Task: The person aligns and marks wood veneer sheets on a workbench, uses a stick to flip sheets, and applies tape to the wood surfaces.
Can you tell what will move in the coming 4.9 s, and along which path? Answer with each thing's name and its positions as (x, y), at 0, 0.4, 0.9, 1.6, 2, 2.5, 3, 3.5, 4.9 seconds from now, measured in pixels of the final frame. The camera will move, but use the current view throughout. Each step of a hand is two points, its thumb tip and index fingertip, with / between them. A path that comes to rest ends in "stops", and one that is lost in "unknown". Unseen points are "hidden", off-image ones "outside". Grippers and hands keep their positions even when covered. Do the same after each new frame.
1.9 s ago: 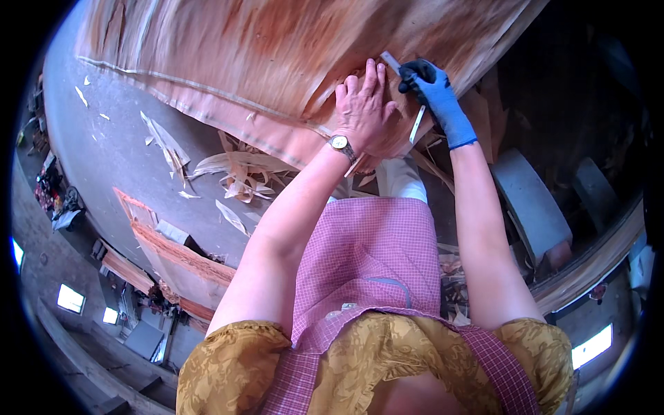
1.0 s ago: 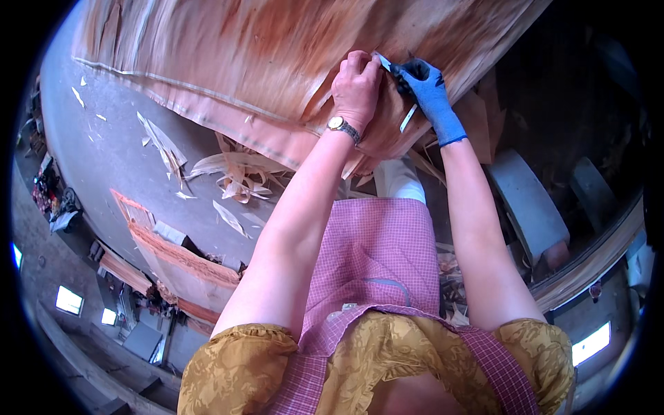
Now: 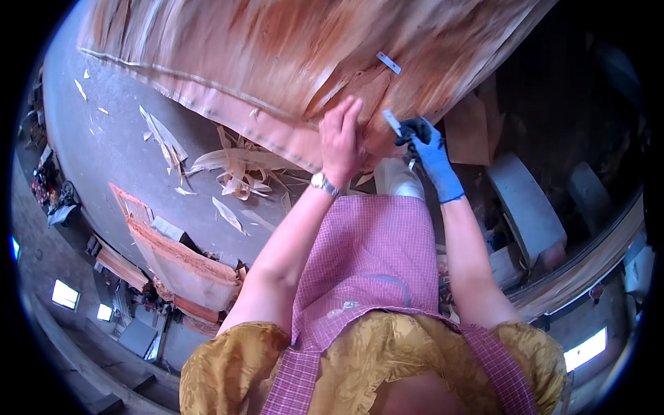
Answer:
small dark utility knife: hidden hidden hidden (353, 79) (380, 93) (361, 61) (337, 25) outside outside
long white tape strip: (392, 122) (378, 123) (392, 105) (336, 83) (349, 93) (358, 97) (313, 33) (158, 10) outside
left hand: (359, 126)/(363, 103) (369, 146)/(373, 118) (373, 143)/(371, 114) (350, 120)/(328, 85) (348, 115)/(329, 80) (350, 121)/(347, 86) (318, 97)/(316, 61) (157, 30)/(136, 17) (154, 15)/outside
right hand: (406, 131)/(403, 128) (381, 123)/(386, 118) (399, 115)/(404, 109) (342, 86)/(346, 83) (364, 103)/(364, 102) (363, 104)/(365, 103) (322, 36)/(325, 38) (158, 12)/(163, 12) outside

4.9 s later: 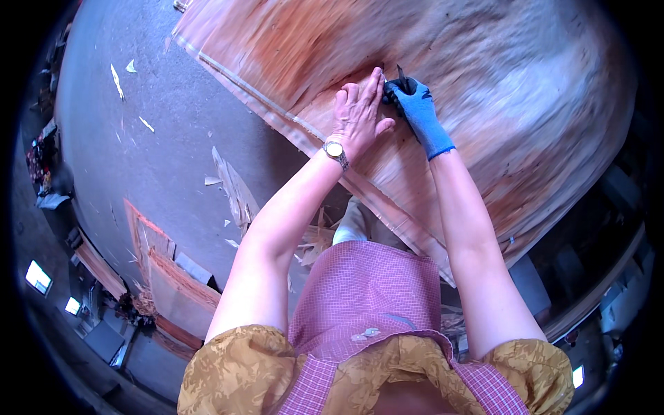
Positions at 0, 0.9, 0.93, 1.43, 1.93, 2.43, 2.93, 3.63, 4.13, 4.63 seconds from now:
long bamboo stick: hidden hidden hidden hidden hidden hidden (571, 322) (571, 322) (575, 313) (548, 270)
small dark utility knife: (403, 80) (391, 85) (381, 84) (349, 70) (460, 248) hidden hidden (519, 352) (518, 346) (520, 337)
long white tape strip: (385, 85) (381, 77) (377, 78) (331, 87) hidden hidden hidden hidden hidden hidden
left hand: (391, 123)/(379, 77) (375, 157)/(346, 115) (375, 156)/(345, 114) (374, 153)/(348, 112) (371, 177)/(355, 146) (346, 276)/(332, 262) (497, 339)/(509, 336) (513, 350)/(523, 347) (494, 360)/(502, 359) (497, 341)/(496, 332)
right hand: (389, 84)/(388, 87) (372, 91)/(371, 89) (360, 91)/(361, 90) (331, 85)/(357, 74) (452, 250)/(458, 247) (395, 339)/(395, 337) (413, 338)/(414, 335) (517, 351)/(521, 352) (518, 345)/(521, 344) (502, 335)/(504, 328)

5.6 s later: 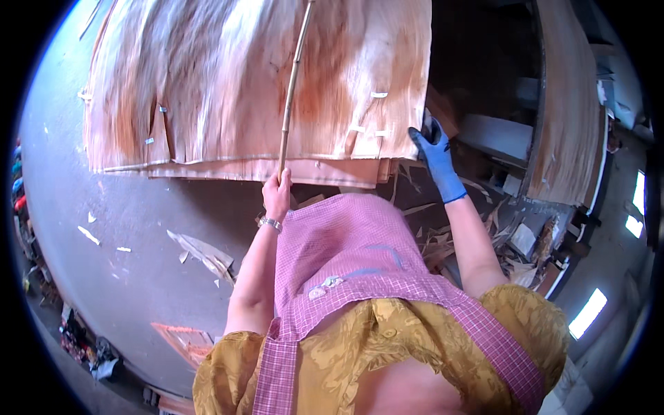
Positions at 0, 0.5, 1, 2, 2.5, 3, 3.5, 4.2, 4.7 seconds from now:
wrinkled wood veneer sheet with taped cracks: (265, 67) (167, 26) (151, 30) (541, 114) (597, 141) (592, 134) (584, 134) (578, 127) (572, 127)
small dark utility knife: (427, 122) (161, 81) (278, 135) (544, 247) (584, 221) hidden hidden hidden hidden
left hand: (288, 171)/(287, 183) (289, 165)/(268, 152) (270, 156)/(273, 165) (295, 197)/(305, 183) (489, 138)/(487, 137) (535, 160)/(533, 162) (526, 177)/(522, 177) (519, 170)/(516, 169) (517, 175)/(512, 172)
right hand: (409, 130)/(416, 117) (146, 106)/(159, 70) (260, 138)/(277, 128) (547, 241)/(544, 229) (584, 217)/(579, 212) (576, 193)/(574, 191) (567, 188)/(562, 186) (562, 189)/(558, 193) (559, 187)/(555, 192)

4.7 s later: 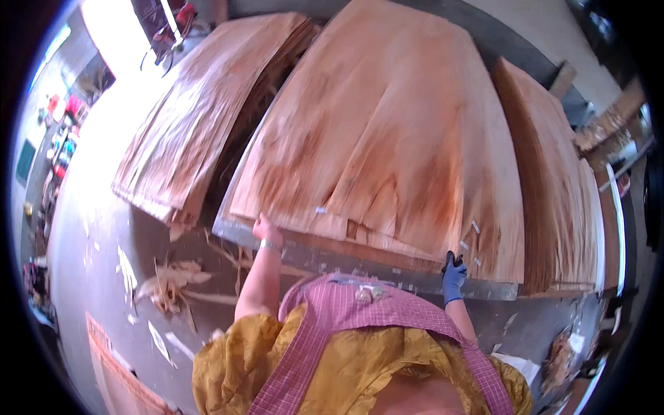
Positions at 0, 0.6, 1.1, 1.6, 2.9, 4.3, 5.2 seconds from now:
wrinkled wood veneer sheet with taped cracks: (368, 130) (365, 165) (368, 167) (364, 184) (381, 138) (456, 180) (391, 165)
long bamboo stick: hidden hidden hidden hidden (434, 284) (496, 292) (500, 237)
left hand: (264, 210)/(268, 211) (266, 212)/(270, 219) (268, 218)/(270, 226) (264, 216)/(266, 226) (306, 227)/(303, 222) (341, 254)/(346, 232) (340, 248)/(339, 235)
right hand: (450, 253)/(451, 266) (449, 258)/(456, 267) (445, 264)/(457, 268) (441, 262)/(450, 265) (425, 296)/(433, 296) (490, 306)/(494, 306) (486, 298)/(489, 299)

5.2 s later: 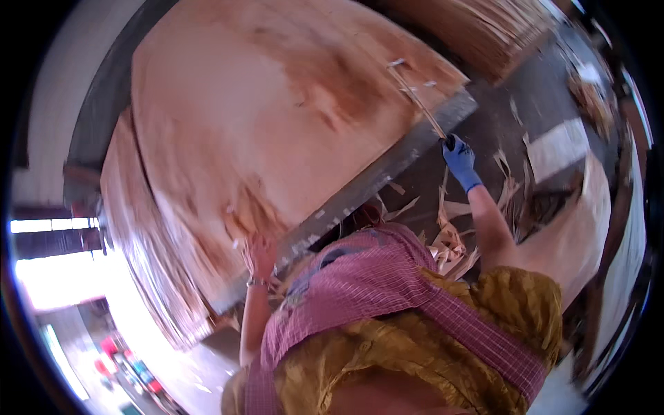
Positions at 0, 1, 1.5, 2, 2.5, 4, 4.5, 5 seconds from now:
wrinkled wood veneer sheet with taped cracks: (280, 119) (280, 119) (266, 117) (281, 121) (286, 116) stops
long bamboo stick: (399, 78) (279, 92) (259, 89) (272, 131) (263, 135) (266, 128) stops
left hand: (275, 240)/(265, 233) (248, 264)/(254, 261) (231, 262)/(239, 262) (229, 269)/(236, 273) (291, 223)/(275, 202) (294, 221)/(274, 199) (294, 221)/(274, 198) (265, 219)/(245, 205)
right hand: (448, 142)/(454, 138) (365, 163)/(377, 162) (364, 160)/(373, 167) (341, 180)/(349, 183) (333, 184)/(342, 175) (435, 110)/(442, 99) (436, 119)/(450, 117) (339, 190)/(344, 174)

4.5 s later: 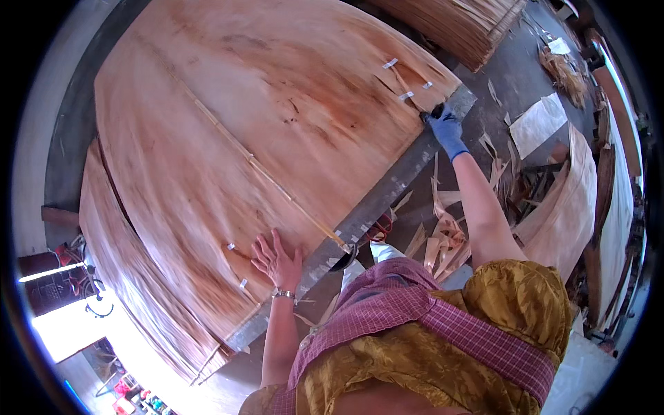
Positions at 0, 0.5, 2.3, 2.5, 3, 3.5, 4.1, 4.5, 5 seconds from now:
wrinkled wood veneer sheet with taped cracks: (254, 130) (254, 130) (351, 53) (380, 50) (377, 56) (384, 125) hidden hidden hidden
smooth wood veneer sheet with taped cracks: hidden hidden (248, 113) (274, 115) (265, 63) outside outside outside outside
long bamboo stick: (244, 153) (244, 153) (346, 202) (347, 203) hidden hidden hidden hidden hidden
small dark utility knife: hidden hidden (368, 210) (363, 198) (352, 168) (500, 33) outside outside outside
long white tape strip: hidden hidden hidden hidden hidden (487, 1) outside hidden hidden
left hand: (300, 250)/(273, 231) (269, 257)/(244, 246) (350, 86)/(328, 82) (299, 136)/(292, 128) (323, 223)/(322, 218) (464, 96)/(460, 100) (432, 39)/(427, 39) outside outside
right hand: (425, 112)/(437, 108) (343, 210)/(345, 191) (361, 212)/(359, 200) (351, 214)/(349, 183) (341, 169)/(337, 167) (480, 2)/(484, 10) outside outside outside

